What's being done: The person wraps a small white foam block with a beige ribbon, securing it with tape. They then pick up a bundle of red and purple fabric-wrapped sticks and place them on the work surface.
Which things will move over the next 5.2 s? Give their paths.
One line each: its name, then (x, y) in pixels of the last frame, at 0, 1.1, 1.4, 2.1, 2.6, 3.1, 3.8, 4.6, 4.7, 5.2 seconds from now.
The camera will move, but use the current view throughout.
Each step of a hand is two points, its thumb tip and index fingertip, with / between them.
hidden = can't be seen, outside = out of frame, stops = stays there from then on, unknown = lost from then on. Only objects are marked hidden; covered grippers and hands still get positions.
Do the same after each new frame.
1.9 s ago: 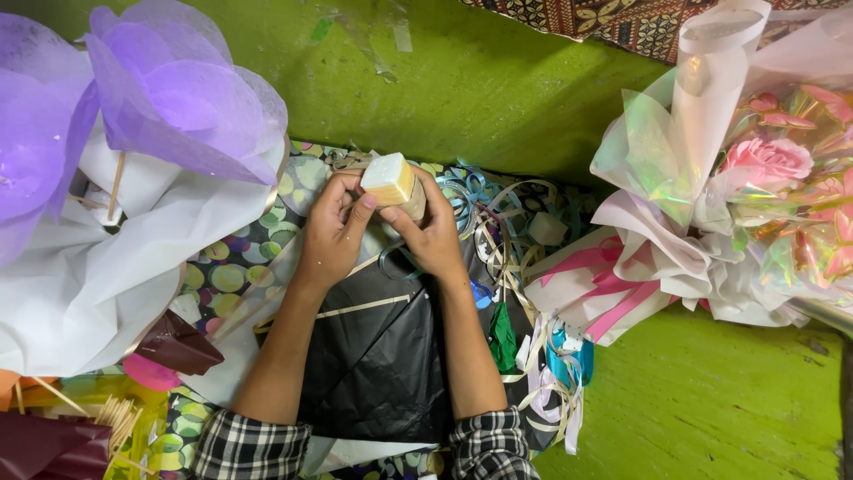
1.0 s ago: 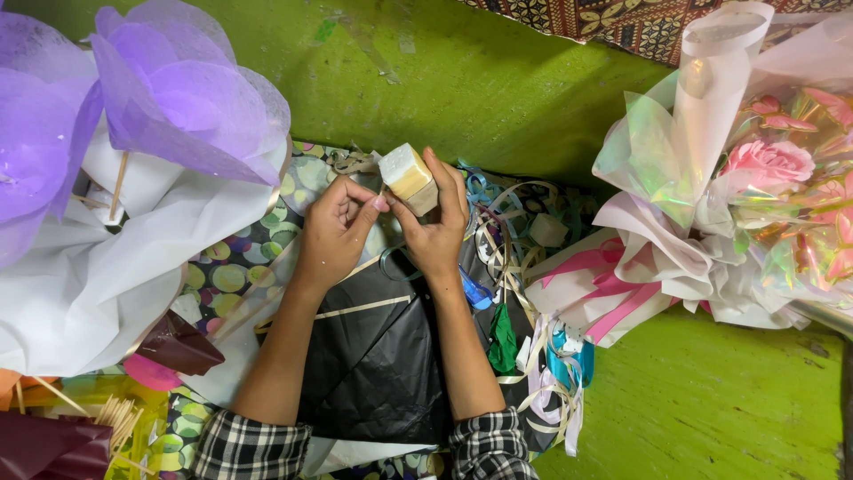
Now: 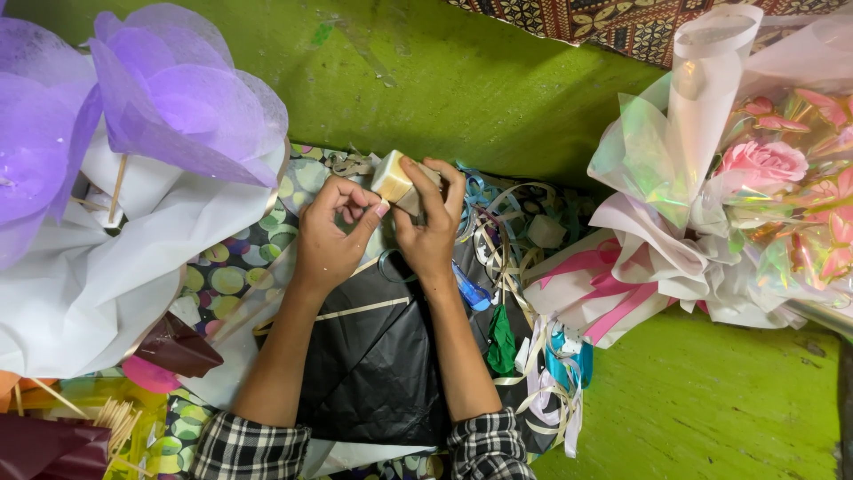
small white foam block wrapped in beige tape: (401, 183) (396, 190) (400, 192) (396, 217) (403, 218) (410, 220) (417, 213) (419, 211) (420, 216) (399, 225)
left hand: (380, 202)/(362, 205) (361, 208)/(349, 183) (351, 206)/(347, 186) (398, 223)/(404, 195) (404, 222)/(412, 213) (408, 219)/(410, 220) (418, 237)/(416, 241) (415, 222)/(415, 228) (411, 220)/(412, 222) (399, 210)/(399, 208)
right hand: (392, 197)/(407, 163) (384, 212)/(397, 187) (382, 201)/(405, 192) (405, 196)/(412, 204) (420, 187)/(409, 200) (422, 184)/(414, 200) (434, 181)/(424, 195) (432, 182)/(414, 188) (425, 184)/(412, 192) (401, 186)/(385, 203)

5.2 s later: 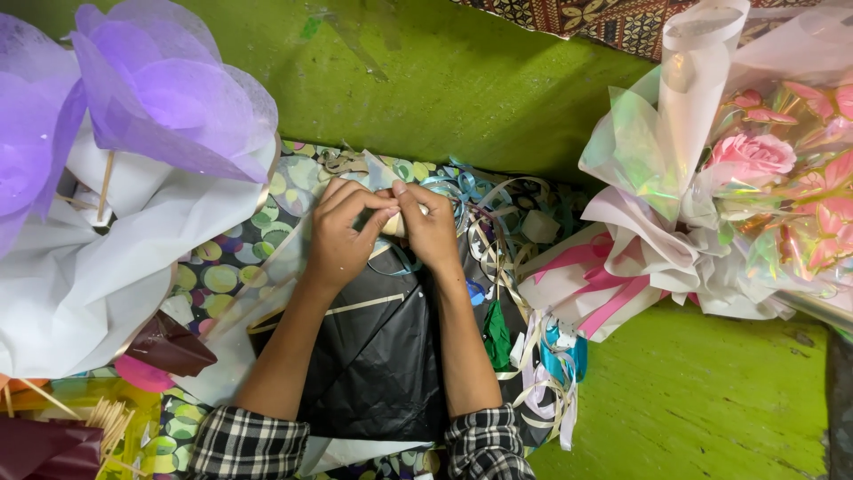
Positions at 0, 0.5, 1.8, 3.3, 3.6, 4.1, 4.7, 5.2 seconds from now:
small white foam block wrapped in beige tape: (395, 220) (389, 229) (391, 209) (371, 197) (362, 199) (362, 248) (356, 238) (365, 186)
roll of clear tape: (448, 206) (448, 206) (448, 206) (431, 199) (435, 202) (411, 243) (400, 233) (396, 233)
left hand: (394, 205)/(394, 203) (383, 201)/(370, 187) (386, 203)/(376, 179) (365, 186)/(353, 170) (338, 190)/(349, 170) (317, 248)/(370, 219) (314, 242)/(357, 201) (341, 190)/(340, 160)
right hand: (396, 180)/(381, 197) (374, 229)/(373, 212) (379, 220)/(389, 194) (409, 223)/(428, 207) (422, 223)/(431, 212) (431, 274)/(427, 257) (421, 238)/(409, 258) (442, 240)/(422, 249)

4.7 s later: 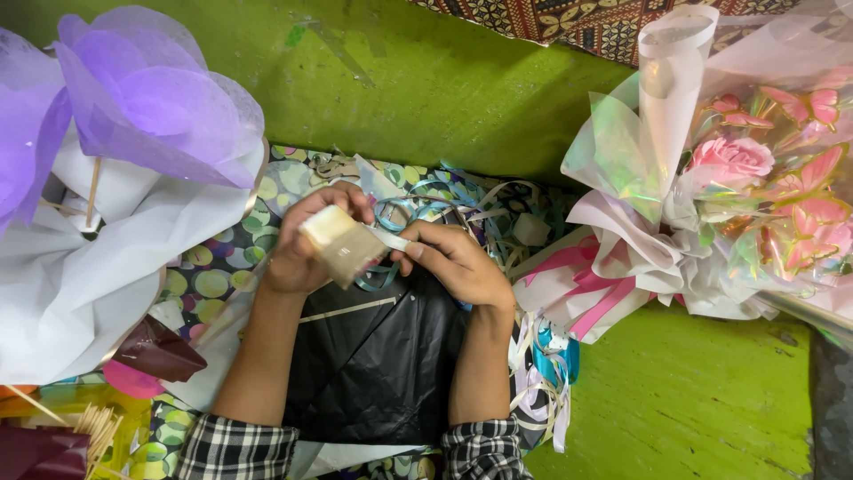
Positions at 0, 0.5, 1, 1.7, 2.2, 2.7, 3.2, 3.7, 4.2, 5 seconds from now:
small white foam block wrapped in beige tape: (343, 244) (352, 193) (352, 194) (353, 198) (355, 196) (357, 197) (356, 199) (354, 196) stops
roll of clear tape: (384, 239) (382, 239) (365, 237) (365, 243) (361, 244) (374, 245) (368, 252) (365, 250) (374, 252) (360, 248)
left hand: (300, 249)/(345, 207) (327, 196)/(327, 166) (364, 205)/(332, 171) (336, 200)/(332, 171) (367, 211)/(338, 176) (360, 205)/(336, 173) (361, 206)/(339, 175) (364, 203)/(336, 174) (341, 201)/(325, 170) (358, 200)/(330, 170)
right hand: (407, 244)/(396, 263) (428, 245)/(409, 254) (374, 236)/(360, 253) (399, 240)/(395, 253) (372, 243)/(368, 249) (405, 245)/(387, 248) (391, 246)/(388, 249) (372, 249)/(364, 248) (416, 247)/(393, 245) (365, 247)/(359, 247)

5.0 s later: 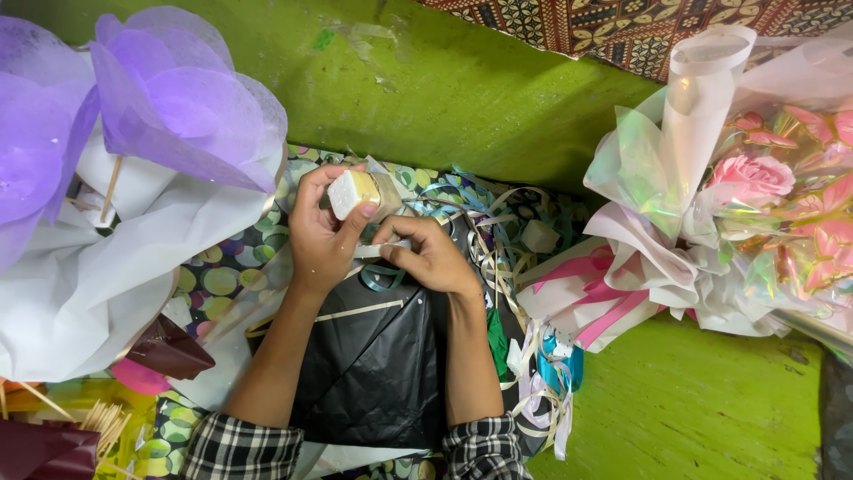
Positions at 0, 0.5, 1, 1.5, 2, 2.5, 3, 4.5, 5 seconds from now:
small white foam block wrapped in beige tape: (363, 196) (358, 193) (354, 193) (346, 190) (347, 191) (346, 188) (352, 193) (315, 177) (309, 176)
roll of clear tape: (372, 249) (371, 249) (368, 249) (358, 250) (359, 252) (357, 252) (359, 256) (331, 249) (325, 251)
left hand: (372, 201)/(345, 169) (370, 201)/(342, 170) (368, 200)/(338, 169) (361, 196)/(330, 166) (361, 196)/(330, 166) (360, 195)/(330, 166) (371, 204)/(338, 174) (336, 191)/(297, 156) (327, 187)/(287, 154)
right hand: (377, 248)/(371, 247) (373, 248)/(371, 249) (375, 248)/(367, 248) (369, 249)/(365, 252) (372, 250)/(366, 253) (367, 251)/(365, 255) (367, 261)/(361, 278) (344, 263)/(329, 275) (335, 264)/(321, 275)

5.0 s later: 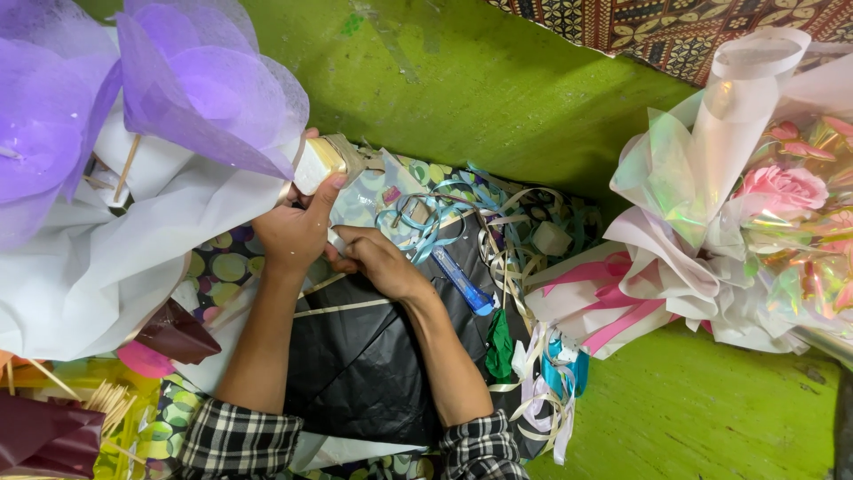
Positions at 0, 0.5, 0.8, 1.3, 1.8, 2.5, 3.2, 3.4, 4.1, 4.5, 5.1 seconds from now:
small white foam block wrapped in beige tape: (324, 164) (326, 164) (325, 164) (326, 164) (323, 162) (325, 161) (329, 162) (363, 183) (372, 201) (367, 197) (377, 203)
roll of clear tape: (336, 241) (344, 245) (339, 241) (339, 243) (339, 242) (334, 237) (346, 243) (371, 237) (399, 242) (407, 249) (405, 231)
left hand: (341, 177)/(303, 141) (343, 176)/(303, 141) (340, 174)/(302, 140) (340, 174)/(301, 141) (331, 167)/(297, 136) (315, 160)/(306, 143) (312, 154)/(311, 144) (372, 189)/(348, 154) (379, 198)/(377, 163) (387, 198)/(379, 169) (397, 210)/(388, 182)
right hand: (345, 255)/(331, 265) (360, 254)/(333, 263) (351, 252)/(329, 261) (348, 253)/(332, 260) (351, 256)/(320, 250) (343, 247)/(339, 239) (394, 283)/(396, 288) (411, 251)/(410, 256) (430, 228)/(425, 232) (412, 219)/(408, 222) (399, 213)/(431, 206)

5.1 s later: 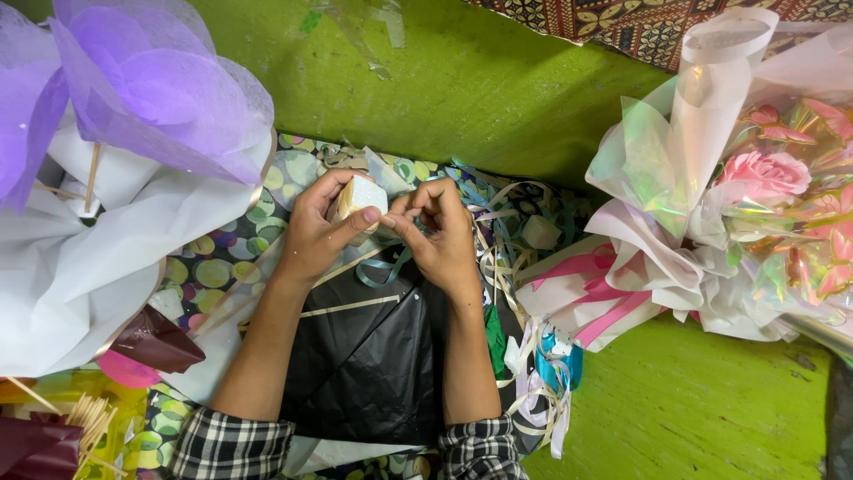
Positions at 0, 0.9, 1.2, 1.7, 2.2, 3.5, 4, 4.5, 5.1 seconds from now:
small white foam block wrapped in beige tape: (359, 205) (356, 211) (355, 209) (342, 208) (350, 212) (360, 204) (345, 200) (353, 204) (341, 195)
roll of clear tape: (386, 233) (390, 250) (393, 243) (378, 231) (386, 233) (404, 223) (400, 219) (402, 218) (391, 217)
left hand: (379, 211)/(370, 184) (375, 215)/(365, 188) (376, 209)/(361, 181) (359, 200)/(357, 178) (369, 209)/(367, 181) (353, 191)/(366, 182) (341, 179)/(358, 175) stops
right hand: (381, 215)/(413, 207) (379, 229)/(400, 207) (374, 237)/(390, 211) (379, 223)/(367, 216) (390, 234)/(388, 227) (379, 217)/(379, 204) (383, 216)/(380, 202) (387, 204)/(384, 202) (455, 198)/(450, 203)

